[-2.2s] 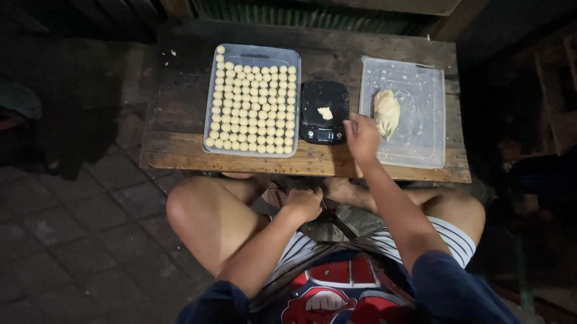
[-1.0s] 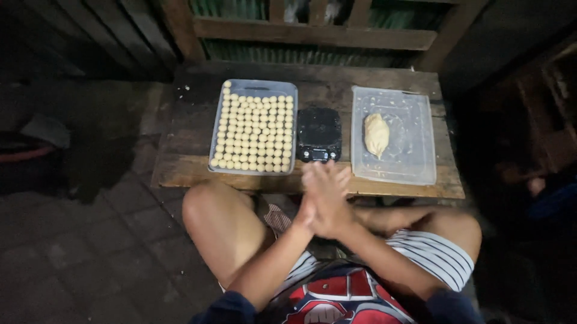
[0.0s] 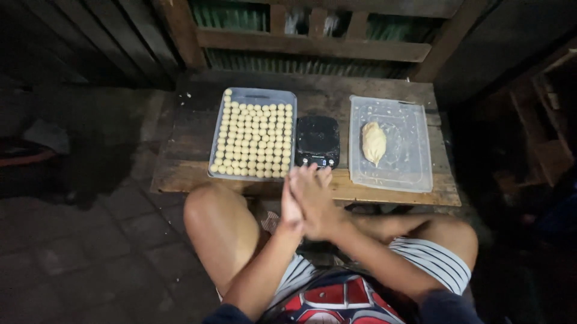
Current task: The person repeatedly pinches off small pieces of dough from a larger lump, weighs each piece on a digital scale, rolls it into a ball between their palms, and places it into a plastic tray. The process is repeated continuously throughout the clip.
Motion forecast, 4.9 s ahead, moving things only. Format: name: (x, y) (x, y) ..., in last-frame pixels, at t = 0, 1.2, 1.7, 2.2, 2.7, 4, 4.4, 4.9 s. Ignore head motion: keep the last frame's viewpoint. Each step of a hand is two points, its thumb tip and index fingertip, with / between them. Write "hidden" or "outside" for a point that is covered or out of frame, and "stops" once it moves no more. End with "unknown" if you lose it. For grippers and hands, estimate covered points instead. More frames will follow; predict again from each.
left hand: (286, 242)/(281, 193) (321, 185)/(330, 178) (325, 180)/(340, 175) (308, 199)/(321, 170) (342, 193)/(338, 201) (317, 176)/(331, 174) (317, 195)/(324, 179) (318, 184)/(328, 187)
right hand: (291, 210)/(297, 161) (306, 221)/(298, 174) (322, 219)/(330, 172) (313, 238)/(309, 192) (330, 212)/(334, 174) (312, 247)/(307, 201) (315, 217)/(321, 172) (326, 211)/(332, 165)

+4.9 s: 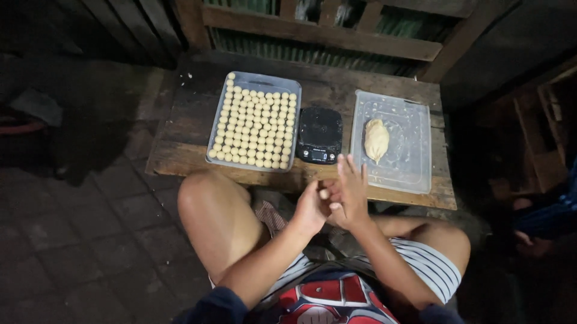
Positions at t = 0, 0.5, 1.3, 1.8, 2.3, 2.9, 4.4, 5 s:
small dough piece (first): (324, 193) hidden hidden (241, 84) (238, 88) stops
left hand: (321, 180)/(331, 183) (310, 182)/(326, 189) (357, 219)/(369, 223) unknown
right hand: (330, 208)/(339, 162) (312, 215)/(308, 195) (265, 85)/(269, 87) (233, 84)/(236, 81) (246, 85)/(241, 81) (386, 166)/(391, 159) (373, 168)/(375, 165) (377, 166)/(380, 165)

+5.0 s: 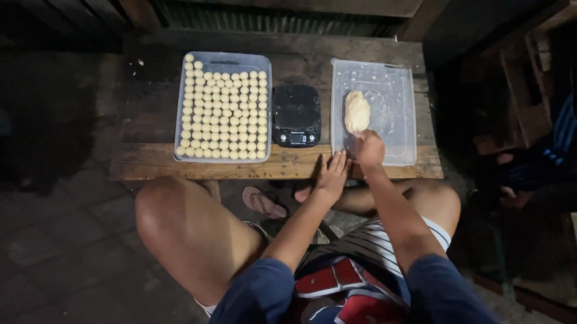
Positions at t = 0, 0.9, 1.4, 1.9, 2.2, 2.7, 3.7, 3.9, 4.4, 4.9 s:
left hand: (342, 178)/(350, 160) (329, 156)/(334, 171) (338, 173)/(345, 167) (334, 173)/(350, 175) (298, 153)/(325, 147) (302, 184)/(311, 171) (295, 111)/(295, 93) (274, 132)/(272, 117) (254, 153)/(249, 133) (258, 156)/(250, 138)
right hand: (359, 138)/(361, 136) (347, 196)/(355, 175) (334, 213)/(348, 156) (307, 252)/(304, 185) (301, 226)/(306, 170) (315, 196)/(323, 159) (353, 150)/(369, 140) (341, 152)/(348, 157) (331, 154)/(330, 156) (291, 124)/(302, 115)

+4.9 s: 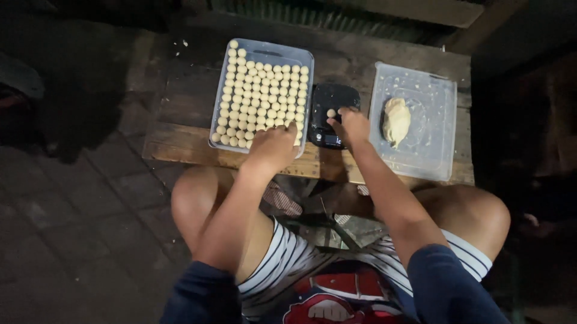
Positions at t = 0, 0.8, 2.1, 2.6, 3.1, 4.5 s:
left hand: (299, 150)/(292, 131) (314, 111)/(316, 122) (317, 94)/(323, 61) (327, 104)/(328, 86) (327, 101)/(325, 96) (316, 238)/(313, 187)
right hand: (328, 121)/(339, 113) (362, 160)/(359, 160) (399, 150)/(401, 146) (399, 148)/(403, 142) (400, 148)/(408, 144) (341, 188)/(364, 153)

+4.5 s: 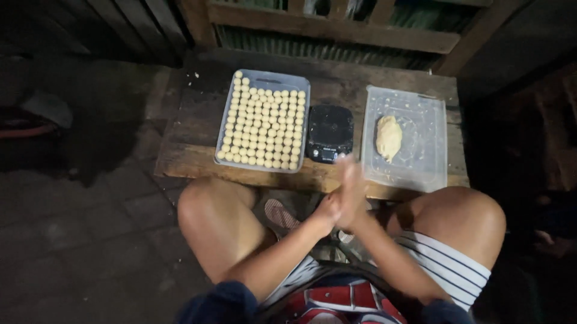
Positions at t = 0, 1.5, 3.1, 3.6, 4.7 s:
small dough piece (second): hidden (328, 190) (246, 79) stops
left hand: (307, 243)/(304, 195) (321, 173)/(336, 178) unknown
right hand: (331, 196)/(350, 164) (348, 196)/(363, 160) (247, 76)/(248, 71) (371, 182)/(377, 171) (382, 159)/(394, 160)

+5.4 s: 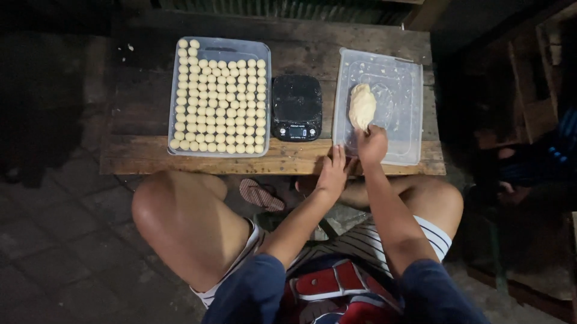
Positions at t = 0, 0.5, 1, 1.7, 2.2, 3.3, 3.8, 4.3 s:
small dough piece (third): hidden (367, 140) (319, 116) (298, 109) stops
left hand: (345, 170)/(354, 156) (346, 182)/(354, 159) (325, 230)/(325, 204) (305, 226)/(319, 204) (305, 224)/(320, 203) (309, 215)/(315, 202) (305, 228)/(318, 208) (302, 221)/(311, 205)
right hand: (356, 131)/(367, 128) (368, 139)/(367, 144) (320, 119)/(321, 116) (354, 137)/(366, 130) (362, 125)/(366, 124) (307, 96)/(317, 102) (329, 140)/(338, 140) (319, 135)/(329, 134)

